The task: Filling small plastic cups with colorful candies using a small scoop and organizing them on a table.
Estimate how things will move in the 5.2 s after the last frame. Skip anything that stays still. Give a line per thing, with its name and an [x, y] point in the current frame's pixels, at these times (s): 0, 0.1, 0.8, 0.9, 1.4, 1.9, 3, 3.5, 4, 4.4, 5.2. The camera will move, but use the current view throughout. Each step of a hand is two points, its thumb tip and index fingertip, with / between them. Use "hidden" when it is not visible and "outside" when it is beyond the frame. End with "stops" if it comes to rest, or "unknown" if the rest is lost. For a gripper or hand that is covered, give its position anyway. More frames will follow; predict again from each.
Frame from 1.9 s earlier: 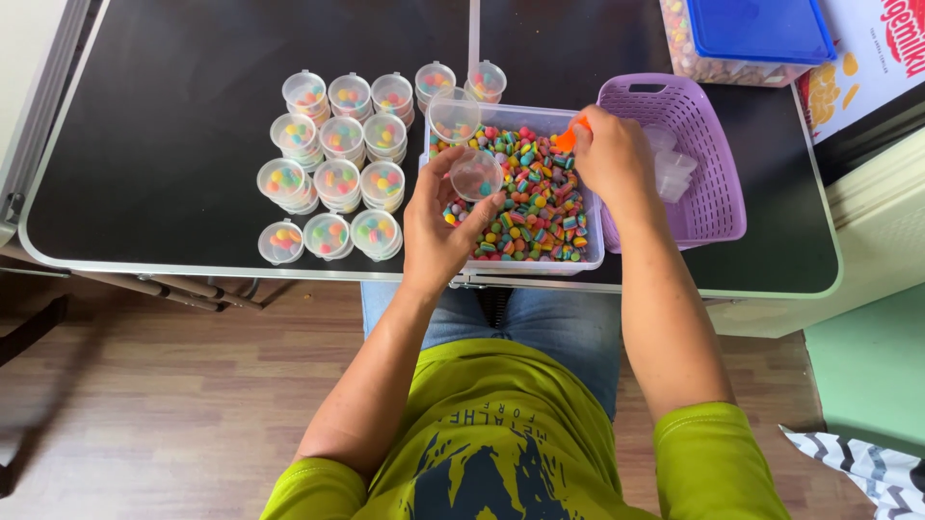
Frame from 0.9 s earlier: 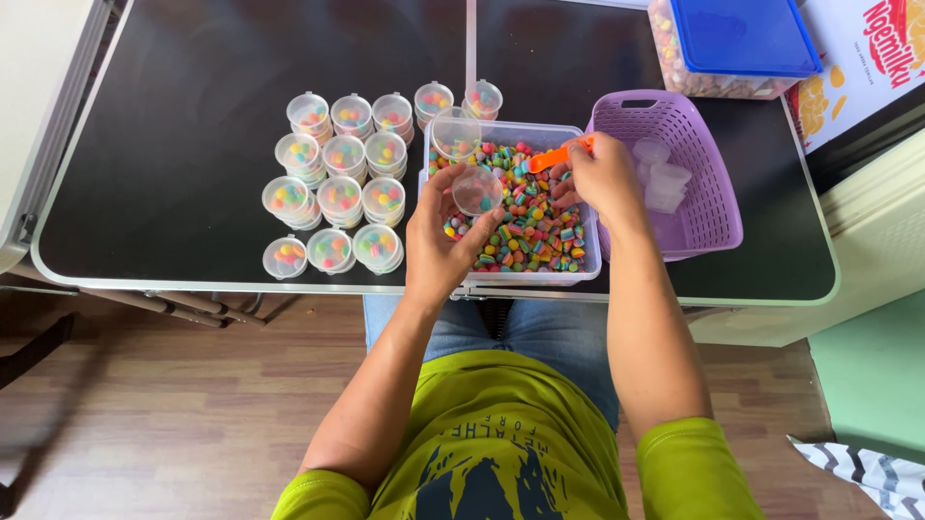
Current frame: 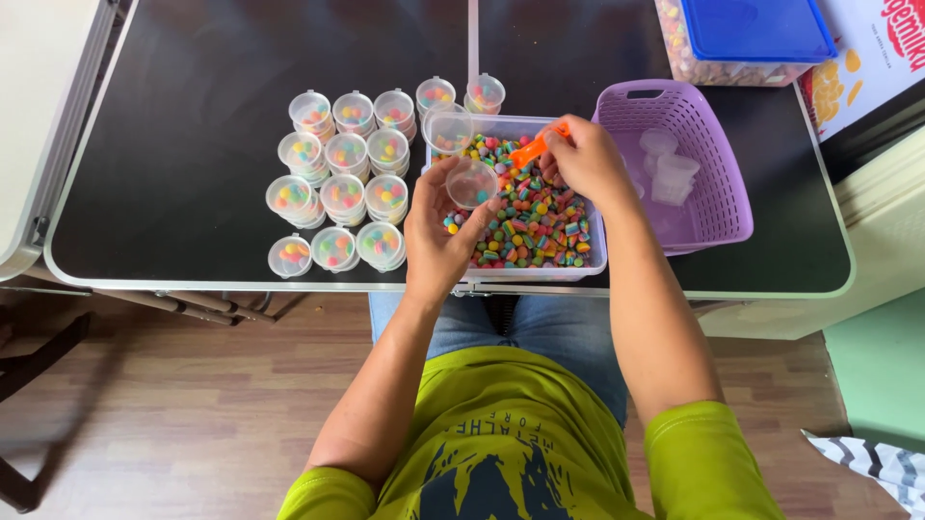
small clear plastic cup with hinged lid: [471, 183] [474, 184] [492, 193] [497, 194] [502, 197] [504, 196] [503, 198] [487, 181] [467, 175] stops
small orange scoop: [538, 146] [534, 150] [569, 156] [569, 165] [553, 187] [553, 186] [538, 193] [586, 169] [590, 163] [594, 156] [573, 161]
left hand: [499, 204]/[454, 158] [503, 205]/[456, 157] [518, 216]/[483, 165] [526, 217]/[492, 166] [526, 220]/[497, 166] [521, 227]/[498, 167] [526, 225]/[499, 167] [516, 208]/[478, 156] [495, 198]/[449, 149] stops
right hand: [547, 135]/[535, 141] [547, 139]/[535, 145] [588, 148]/[577, 141] [591, 159]/[578, 151] [573, 183]/[562, 174] [574, 182]/[563, 171] [556, 193]/[544, 187] [609, 181]/[602, 165] [603, 180]/[609, 157] [608, 172]/[610, 150] [587, 165]/[574, 157]

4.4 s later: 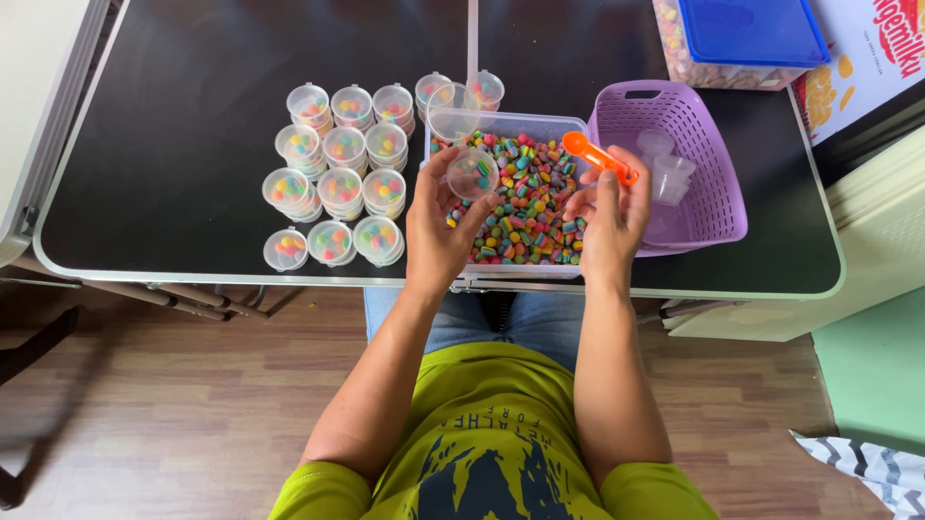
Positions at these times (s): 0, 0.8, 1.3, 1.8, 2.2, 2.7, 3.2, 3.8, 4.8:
small clear plastic cup with hinged lid: [471, 173] [474, 173] [475, 175] [477, 176] [481, 179] [500, 191] [504, 196] stops
small orange scoop: [597, 156] [575, 161] [583, 183] [569, 199] [571, 196] [570, 187] [562, 185] [545, 195] [539, 201]
left hand: [497, 197]/[452, 146] [497, 199]/[453, 149] [500, 199]/[456, 149] [503, 202]/[460, 153] [508, 204]/[464, 152] [523, 219]/[491, 165] [526, 222]/[497, 171] stops
right hand: [611, 172]/[613, 150] [589, 165]/[577, 157] [598, 175]/[588, 174] [589, 190]/[575, 189] [595, 190]/[578, 190] [600, 183]/[583, 177] [588, 187]/[573, 176] [573, 194]/[558, 182] [560, 200]/[545, 189]

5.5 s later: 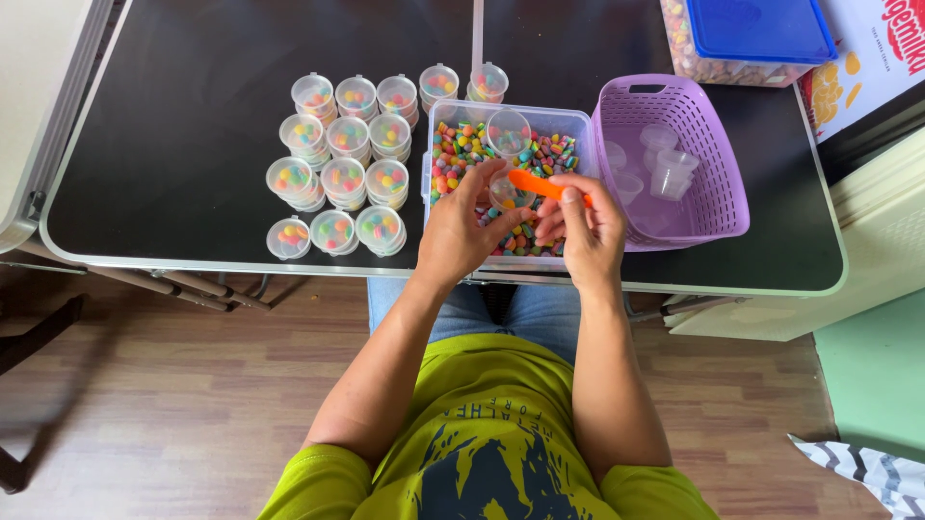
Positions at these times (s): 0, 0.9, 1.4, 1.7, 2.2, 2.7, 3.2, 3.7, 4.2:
small clear plastic cup with hinged lid: [510, 189] [484, 168] stops
small orange scoop: [545, 188] [582, 169] [585, 144] [574, 125] [558, 123] [550, 127] [548, 148] [578, 169] [561, 171]
left hand: [529, 212]/[504, 159] [505, 193]/[473, 138] [502, 191]/[470, 136] [502, 192]/[472, 136] [503, 196]/[473, 140] [502, 196]/[471, 141] [501, 196]/[471, 140] [503, 196]/[473, 140] [504, 195]/[477, 148]
right hand: [571, 191]/[554, 178] [594, 180]/[594, 161] [595, 157]/[595, 132] [587, 127]/[577, 114] [566, 117]/[553, 117] [558, 124]/[540, 127] [564, 146]/[546, 145] [595, 173]/[576, 164] [585, 167]/[564, 168]

